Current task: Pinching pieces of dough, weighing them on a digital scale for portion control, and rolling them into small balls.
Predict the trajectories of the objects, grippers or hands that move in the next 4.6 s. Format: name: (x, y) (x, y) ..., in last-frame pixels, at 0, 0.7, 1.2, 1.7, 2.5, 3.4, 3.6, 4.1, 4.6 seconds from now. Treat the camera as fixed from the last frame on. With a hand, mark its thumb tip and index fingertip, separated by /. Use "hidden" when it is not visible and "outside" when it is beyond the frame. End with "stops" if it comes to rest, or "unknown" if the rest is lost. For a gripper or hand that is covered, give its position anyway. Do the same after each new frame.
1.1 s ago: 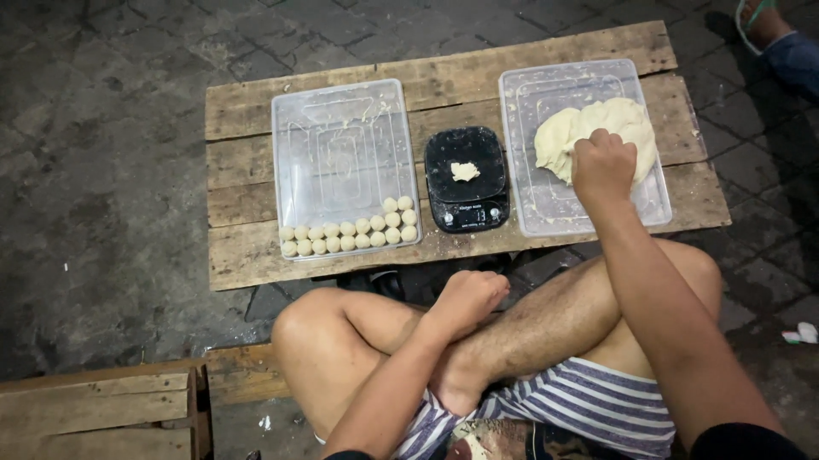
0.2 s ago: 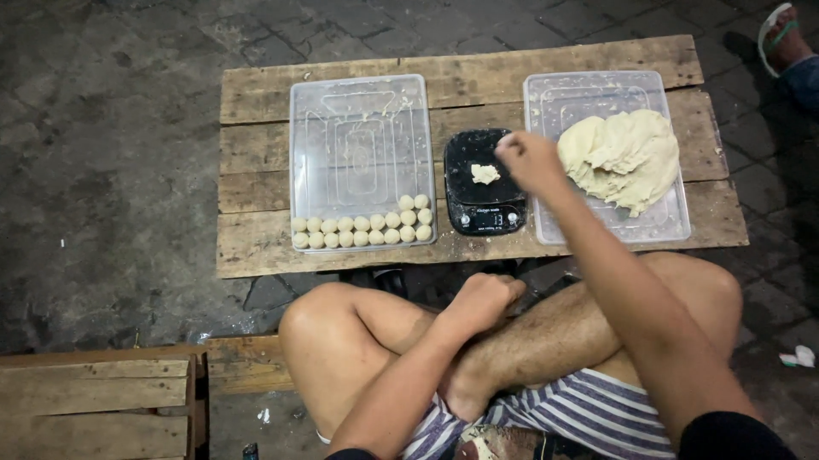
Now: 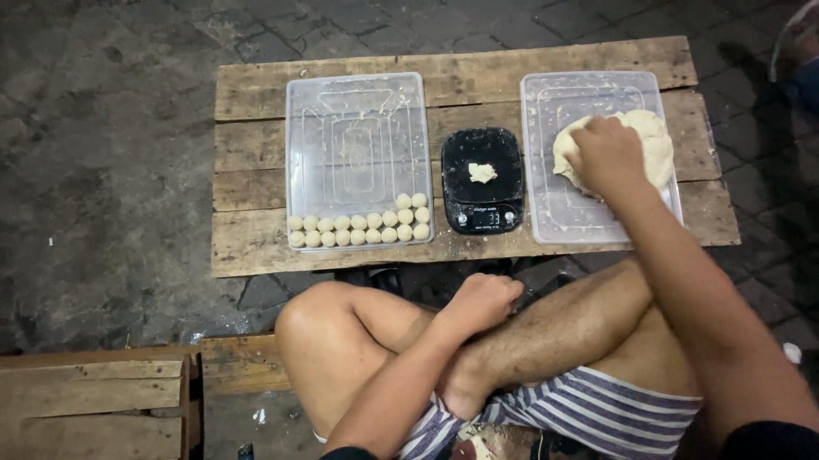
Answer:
small pinch of dough: hidden hidden (630, 152) (529, 150) (493, 163) (494, 162) (499, 166) (495, 181) (495, 181)
right hand: (569, 156)/(574, 140) (604, 161)/(612, 165) (608, 144)/(613, 144) (533, 153)/(533, 153) (500, 163)/(493, 157) (500, 165)/(496, 157) (503, 164)/(494, 159) (498, 159)/(493, 153) (579, 162)/(576, 155)

